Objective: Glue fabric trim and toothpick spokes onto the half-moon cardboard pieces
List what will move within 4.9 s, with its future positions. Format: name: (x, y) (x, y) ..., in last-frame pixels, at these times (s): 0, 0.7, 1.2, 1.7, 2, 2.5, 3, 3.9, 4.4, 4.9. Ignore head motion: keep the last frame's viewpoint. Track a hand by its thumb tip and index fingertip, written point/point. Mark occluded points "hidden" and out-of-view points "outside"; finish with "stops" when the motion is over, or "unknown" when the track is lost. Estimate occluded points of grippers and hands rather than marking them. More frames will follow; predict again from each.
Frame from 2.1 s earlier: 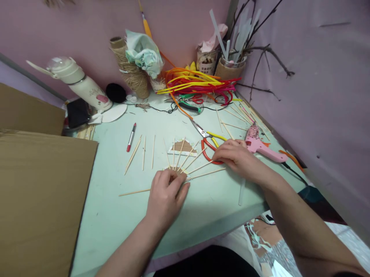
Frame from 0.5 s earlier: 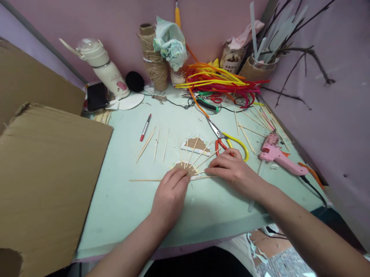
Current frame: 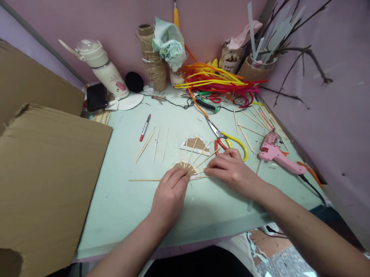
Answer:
right hand: (213, 170)/(204, 173) (212, 170)/(205, 172) (238, 159)/(224, 159) (251, 158)/(242, 157) (232, 161)/(226, 162) (215, 165)/(207, 169) (213, 165)/(207, 170) (211, 167)/(207, 170) (212, 167)/(207, 170) (217, 164)/(210, 164)

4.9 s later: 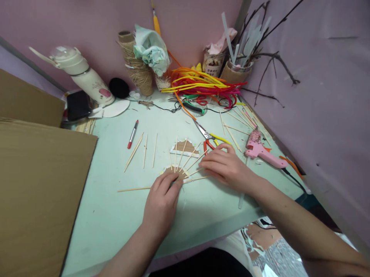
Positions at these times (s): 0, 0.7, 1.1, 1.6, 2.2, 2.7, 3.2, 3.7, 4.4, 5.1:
pink hot glue gun: (261, 151) (261, 151) (261, 151) (262, 149) (252, 166) (210, 173) (208, 173) (210, 172) (216, 169) (255, 147)
wooden toothpick: (196, 162) (196, 162) (196, 162) (183, 161) (167, 160) (170, 163) (169, 161) (170, 161) (170, 161) (175, 163)
left hand: (177, 185)/(184, 180) (179, 186)/(184, 179) (191, 162)/(190, 167) (194, 156)/(193, 164) (170, 163)/(170, 169) (172, 167)/(174, 173) (173, 167)/(174, 174) (173, 168)/(174, 175) (173, 168)/(174, 175) (177, 167)/(177, 172)
right hand: (206, 167)/(199, 167) (251, 144)/(248, 141) (261, 162)/(263, 150) (262, 153)/(262, 146) (248, 171)/(243, 185) (213, 180)/(230, 199) (209, 180)/(228, 198) (211, 179)/(228, 197) (216, 178)/(231, 195) (256, 150)/(259, 142)

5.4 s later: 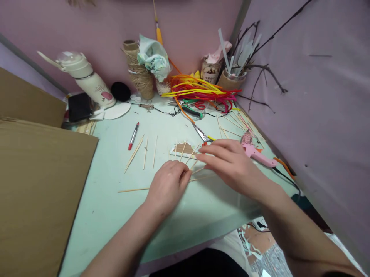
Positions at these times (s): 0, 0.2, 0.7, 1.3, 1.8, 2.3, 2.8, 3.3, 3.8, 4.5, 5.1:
left hand: (188, 171)/(188, 176) (188, 171)/(187, 176) (174, 173)/(179, 175) (174, 175)/(180, 177) (174, 175)/(180, 176) (179, 176)/(192, 172) (179, 175)/(190, 173) (178, 175)/(190, 173) (178, 175)/(190, 172) (178, 175)/(189, 173) (169, 170)/(181, 171)
right hand: (208, 164)/(198, 158) (195, 166)/(192, 167) (204, 159)/(199, 163) (202, 160)/(199, 165) (205, 157)/(197, 161) (212, 150)/(208, 154) (209, 151)/(208, 155) (208, 151)/(207, 154) (208, 150)/(207, 153) (208, 150)/(207, 153) (207, 159)/(198, 163)

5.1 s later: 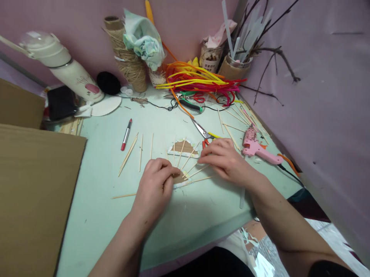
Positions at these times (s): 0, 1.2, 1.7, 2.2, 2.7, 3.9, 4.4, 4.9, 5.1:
pink hot glue gun: (257, 148) (257, 148) (257, 148) (257, 148) (257, 148) (278, 142) (235, 172) (207, 174) (205, 173)
wooden toothpick: (190, 156) (190, 156) (190, 156) (190, 156) (190, 156) (174, 154) (164, 167) (164, 159) (164, 159)
left hand: (167, 173)/(180, 173) (168, 175)/(183, 177) (167, 174)/(181, 177) (167, 175)/(181, 176) (164, 174)/(179, 172) (178, 156)/(178, 163) (166, 170)/(166, 177) (166, 176)/(167, 184) (165, 177)/(166, 185)
right hand: (209, 159)/(198, 164) (197, 170)/(189, 173) (196, 171)/(190, 173) (195, 171)/(189, 173) (239, 151)/(226, 149) (274, 151)/(269, 146) (239, 178)/(232, 189) (211, 181)/(222, 194) (209, 180)/(218, 191)

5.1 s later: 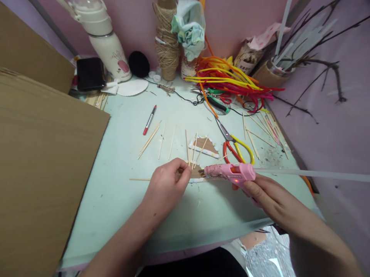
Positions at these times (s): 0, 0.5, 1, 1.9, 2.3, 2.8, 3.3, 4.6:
pink hot glue gun: (234, 172) (234, 172) (233, 172) (237, 169) (238, 168) (279, 154) (286, 157) (286, 157)
wooden toothpick: (188, 150) (188, 151) (188, 151) (188, 150) (188, 151) (190, 149) (211, 160) (208, 159)
left hand: (187, 168)/(187, 176) (188, 168)/(187, 177) (187, 169)/(187, 177) (187, 169)/(186, 177) (187, 170)/(187, 176) (192, 165)/(190, 173) (210, 158)/(209, 164) (192, 166)/(203, 169)
right hand: (239, 180)/(241, 193) (237, 178)/(238, 192) (237, 178)/(239, 191) (241, 176)/(239, 188) (244, 177)/(232, 179) (275, 158)/(277, 150) (252, 153)/(238, 143) (214, 154)/(207, 156)

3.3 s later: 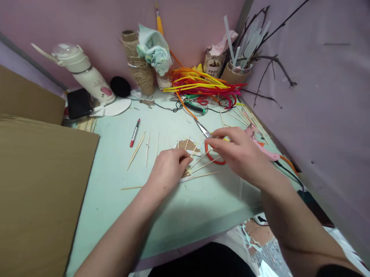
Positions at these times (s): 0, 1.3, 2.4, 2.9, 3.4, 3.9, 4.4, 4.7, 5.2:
left hand: (189, 158)/(190, 164) (175, 168)/(187, 169) (173, 165)/(186, 163) (172, 167)/(186, 167) (172, 167)/(185, 168) (166, 162)/(179, 163) stops
right hand: (220, 146)/(209, 140) (195, 153)/(190, 157) (199, 158)/(190, 161) (194, 164)/(189, 165) stops

